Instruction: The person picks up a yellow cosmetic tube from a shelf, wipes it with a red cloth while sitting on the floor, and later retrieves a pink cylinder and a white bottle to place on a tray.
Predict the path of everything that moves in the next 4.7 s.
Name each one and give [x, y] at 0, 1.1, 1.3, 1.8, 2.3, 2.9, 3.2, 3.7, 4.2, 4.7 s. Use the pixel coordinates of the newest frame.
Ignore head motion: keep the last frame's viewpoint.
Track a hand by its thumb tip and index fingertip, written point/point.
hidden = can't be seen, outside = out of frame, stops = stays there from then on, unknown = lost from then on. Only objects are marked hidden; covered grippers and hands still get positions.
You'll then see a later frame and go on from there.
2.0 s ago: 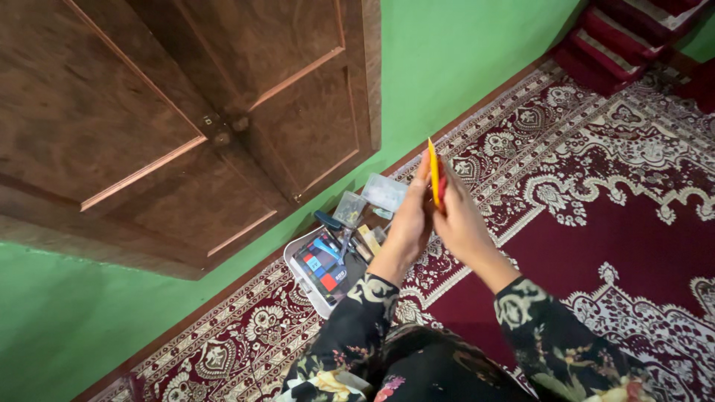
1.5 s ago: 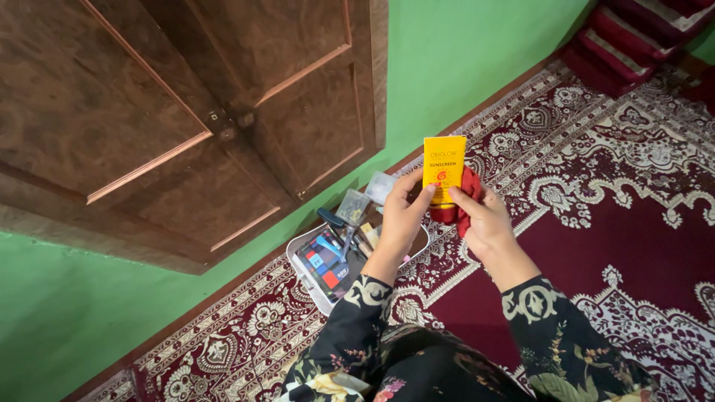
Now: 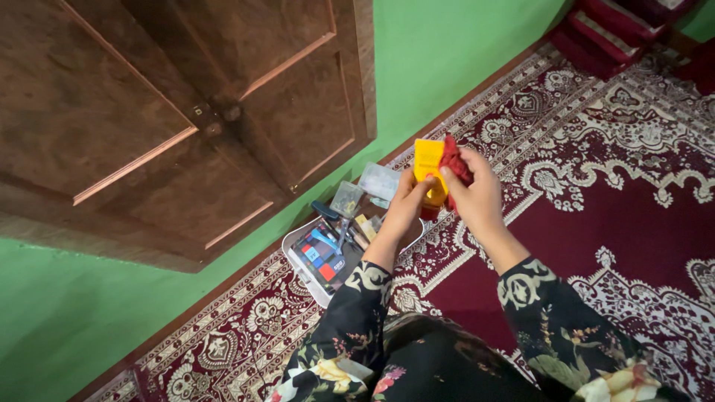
yellow cosmetic tube: [430, 175] [456, 179] [447, 172] [430, 197] [406, 165] [408, 175] [393, 186] [374, 186] [362, 185] [353, 201]
red cloth: [454, 168] [487, 162] [484, 171] [425, 160] [399, 186] [417, 175] [422, 208] [363, 205] [372, 174] [380, 204]
left hand: [428, 181]/[428, 171] [454, 181]/[454, 167] [457, 177]/[441, 156] [412, 166]/[447, 164] [384, 160]/[422, 149] [399, 167]/[424, 168] [399, 175]/[409, 167] [347, 186]/[380, 167] [358, 183]/[382, 175] [374, 196]/[355, 169]
right hand: [444, 169]/[451, 153] [503, 145]/[484, 155] [495, 159]/[485, 161] [428, 181]/[433, 155] [407, 206]/[408, 179] [416, 201]/[420, 167] [424, 200]/[413, 197] [371, 230]/[372, 193] [376, 208]/[375, 195] [383, 188]/[366, 184]

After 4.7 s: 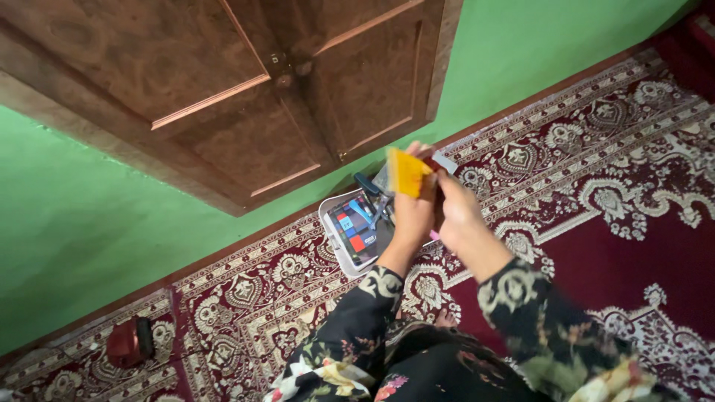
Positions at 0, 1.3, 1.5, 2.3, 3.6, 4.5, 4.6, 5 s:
yellow cosmetic tube: [410, 175] [449, 167] [471, 176] [595, 181] outside outside outside hidden
red cloth: [436, 184] [497, 202] [519, 217] [645, 251] outside outside outside outside
left hand: [432, 175]/[419, 143] [465, 187]/[467, 183] [481, 188]/[488, 190] [597, 195]/[601, 201] outside outside outside outside
right hand: [442, 169]/[425, 162] [481, 200]/[487, 186] [505, 211]/[507, 201] [625, 231]/[641, 229] outside outside outside outside

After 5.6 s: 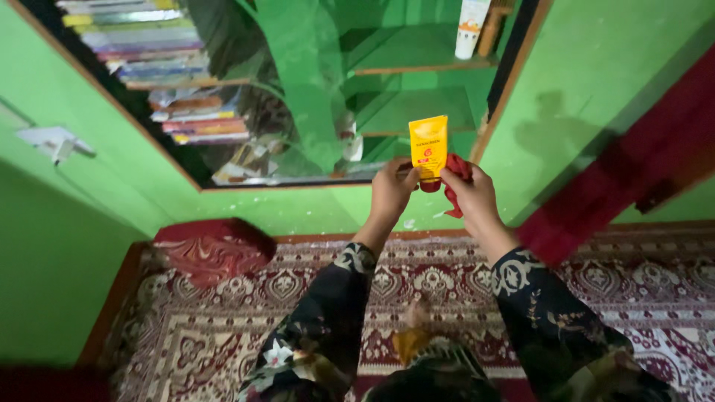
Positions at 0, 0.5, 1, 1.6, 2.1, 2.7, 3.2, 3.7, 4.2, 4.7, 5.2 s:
yellow cosmetic tube: [429, 151] [408, 81] [440, 56] [463, 76] [474, 68] [483, 106] [483, 106] hidden hidden hidden hidden
red cloth: [456, 179] [431, 108] [434, 97] [434, 93] [453, 104] [448, 120] [463, 156] [427, 256] [342, 357] outside outside
left hand: [416, 171]/[412, 162] [402, 97]/[399, 89] [431, 63]/[429, 60] [452, 82]/[447, 76] [453, 88]/[460, 77] [459, 119]/[465, 107] [456, 149]/[462, 148] [434, 264]/[439, 274] [369, 348]/[361, 358] outside outside
right hand: [443, 172]/[447, 169] [420, 102]/[425, 99] [424, 98]/[434, 89] [424, 94]/[438, 82] [443, 112]/[459, 91] [439, 131]/[454, 109] [458, 152]/[472, 156] [419, 255]/[440, 267] [333, 350]/[344, 371] outside outside

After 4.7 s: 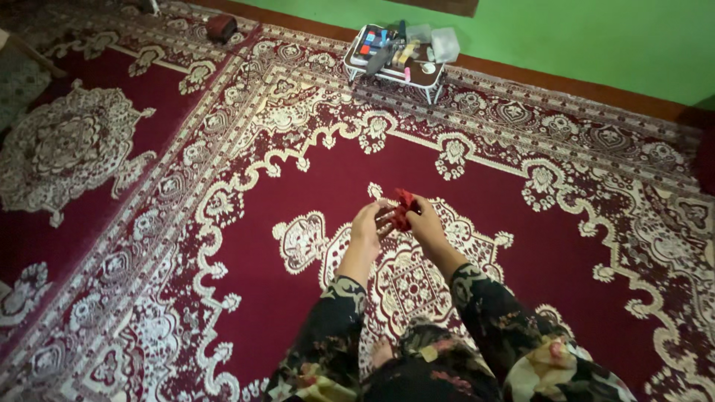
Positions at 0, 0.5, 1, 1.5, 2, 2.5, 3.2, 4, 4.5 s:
red cloth: [402, 209] [404, 127] [404, 77] [403, 54] [417, 78] [430, 100] [448, 27] outside outside
small pink cylinder: [408, 74] [408, 74] [408, 74] [408, 74] [408, 74] [424, 99] [447, 19] outside outside
left hand: [374, 206]/[385, 202] [378, 127]/[386, 126] [379, 76]/[387, 78] [384, 45]/[391, 49] [405, 57]/[409, 62] [419, 92]/[422, 102] [445, 13]/[449, 15] outside outside
right hand: [410, 216]/[403, 198] [411, 126]/[410, 117] [410, 81]/[406, 77] [408, 54]/[406, 52] [420, 78]/[421, 77] [425, 98]/[430, 99] [454, 22]/[455, 24] outside outside

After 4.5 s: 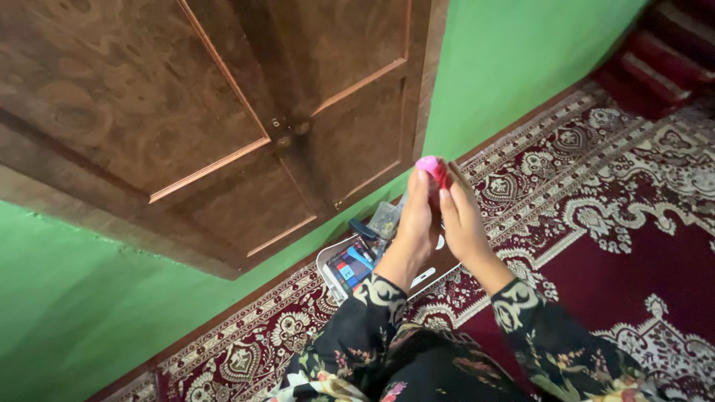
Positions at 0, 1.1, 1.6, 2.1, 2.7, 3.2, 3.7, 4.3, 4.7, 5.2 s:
red cloth: [441, 175] [454, 223] [473, 210] [493, 196] [487, 200] [484, 191] [493, 184] [481, 181] [485, 190] [511, 209]
small pink cylinder: [428, 169] [445, 199] [499, 206] [498, 209] hidden hidden hidden hidden hidden [487, 211]
left hand: [421, 171]/[436, 161] [443, 199]/[449, 188] [506, 221]/[496, 197] [500, 221]/[494, 201] [497, 222]/[493, 208] [498, 221]/[497, 202] [499, 209]/[498, 189] [495, 201]/[493, 194] [495, 210]/[491, 195] [495, 221]/[486, 199]
right hand: [444, 192]/[445, 164] [456, 212]/[456, 219] [499, 219]/[485, 221] [511, 201]/[502, 184] [500, 201]/[496, 183] [497, 198]/[498, 178] [500, 195]/[503, 176] [495, 195]/[497, 173] [499, 208]/[501, 180] [529, 199]/[518, 185]

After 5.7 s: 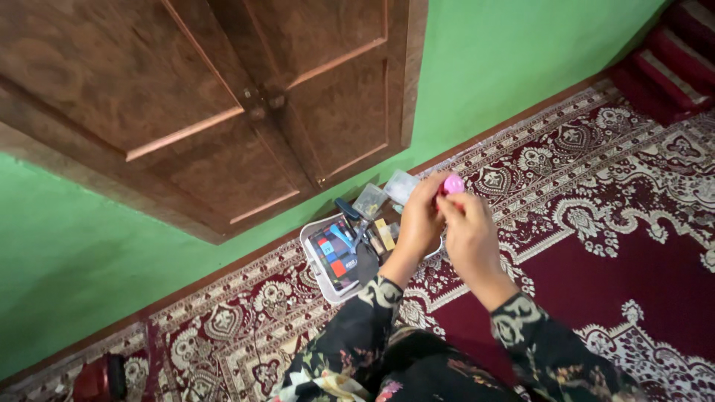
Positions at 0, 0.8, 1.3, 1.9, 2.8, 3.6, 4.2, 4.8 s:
red cloth: [444, 195] [442, 184] [444, 175] [435, 175] [420, 174] [390, 212] [340, 195] [378, 182]
small pink cylinder: [452, 185] [424, 174] [435, 191] [407, 188] [394, 189] [358, 181] [329, 174] [364, 190]
left hand: [451, 202]/[449, 177] [429, 180]/[423, 164] [437, 203]/[421, 183] [415, 189]/[410, 178] [400, 201]/[389, 176] [361, 221]/[359, 200] [317, 180]/[341, 165] [355, 194]/[362, 178]
right hand: [448, 212]/[440, 197] [446, 183]/[442, 171] [449, 162]/[448, 177] [428, 197]/[418, 168] [429, 161]/[408, 167] [383, 191]/[381, 196] [346, 213]/[333, 173] [388, 177]/[380, 165]

